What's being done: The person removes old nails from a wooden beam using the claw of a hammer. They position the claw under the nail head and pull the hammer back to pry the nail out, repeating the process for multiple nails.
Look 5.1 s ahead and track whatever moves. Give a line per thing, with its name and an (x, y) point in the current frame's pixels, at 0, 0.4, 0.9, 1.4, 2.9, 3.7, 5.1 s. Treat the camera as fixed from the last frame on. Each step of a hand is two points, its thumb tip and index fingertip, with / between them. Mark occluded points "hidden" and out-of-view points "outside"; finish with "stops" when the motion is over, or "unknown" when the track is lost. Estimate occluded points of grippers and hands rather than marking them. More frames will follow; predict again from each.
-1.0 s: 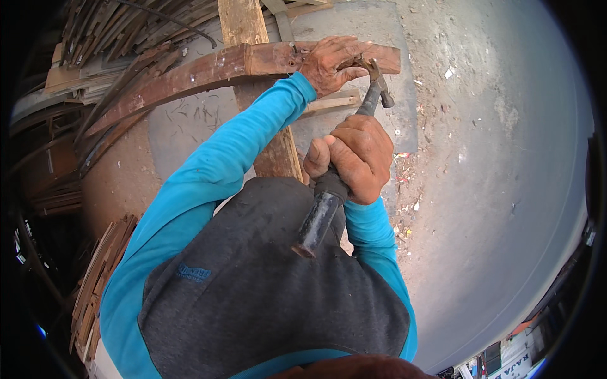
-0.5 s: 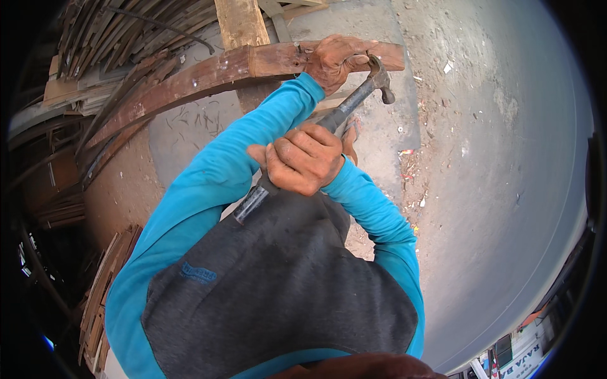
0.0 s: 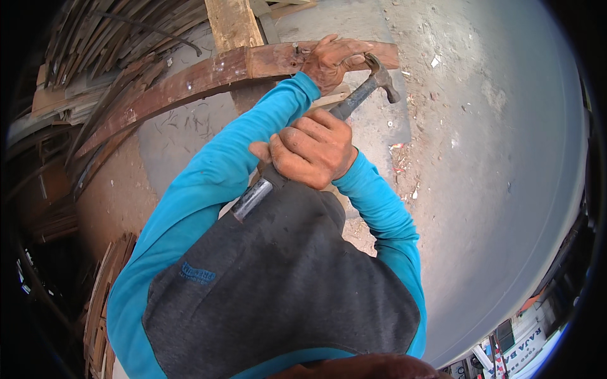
claw hammer with metal pipe handle: (327, 121) (355, 105) (336, 96) (388, 51) (458, 60) (419, 83) (429, 68)
left hand: (361, 62)/(372, 50) (367, 68)/(374, 54) (351, 65)/(354, 53) (362, 69)/(365, 54) (377, 65)/(367, 51) (378, 78)/(371, 53) (371, 74)/(369, 53)
right hand: (262, 144)/(281, 145) (283, 131)/(309, 135) (268, 104)/(289, 91) (343, 12)/(368, 12) (465, 19)/(474, 36) (430, 59)/(441, 66) (414, 34)/(424, 44)

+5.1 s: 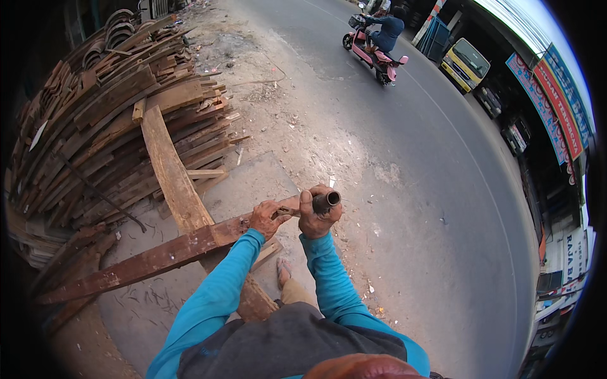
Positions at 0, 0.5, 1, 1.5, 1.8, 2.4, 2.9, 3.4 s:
claw hammer with metal pipe handle: (311, 206) (299, 203) (305, 191) (308, 175) (304, 157) (301, 165) (297, 173) (328, 227)
left hand: (287, 220)/(280, 207) (283, 219)/(276, 207) (286, 218)/(278, 208) (291, 215)/(279, 210) (293, 211)/(279, 206) (288, 210)/(279, 212) (285, 215)/(277, 212) (279, 210)/(275, 201)
right hand: (299, 194)/(305, 196) (279, 190)/(289, 192) (290, 169)/(299, 175) (298, 146)/(304, 161) (293, 122)/(299, 137) (295, 109)/(301, 121) (291, 114)/(296, 123) (317, 210)/(320, 220)

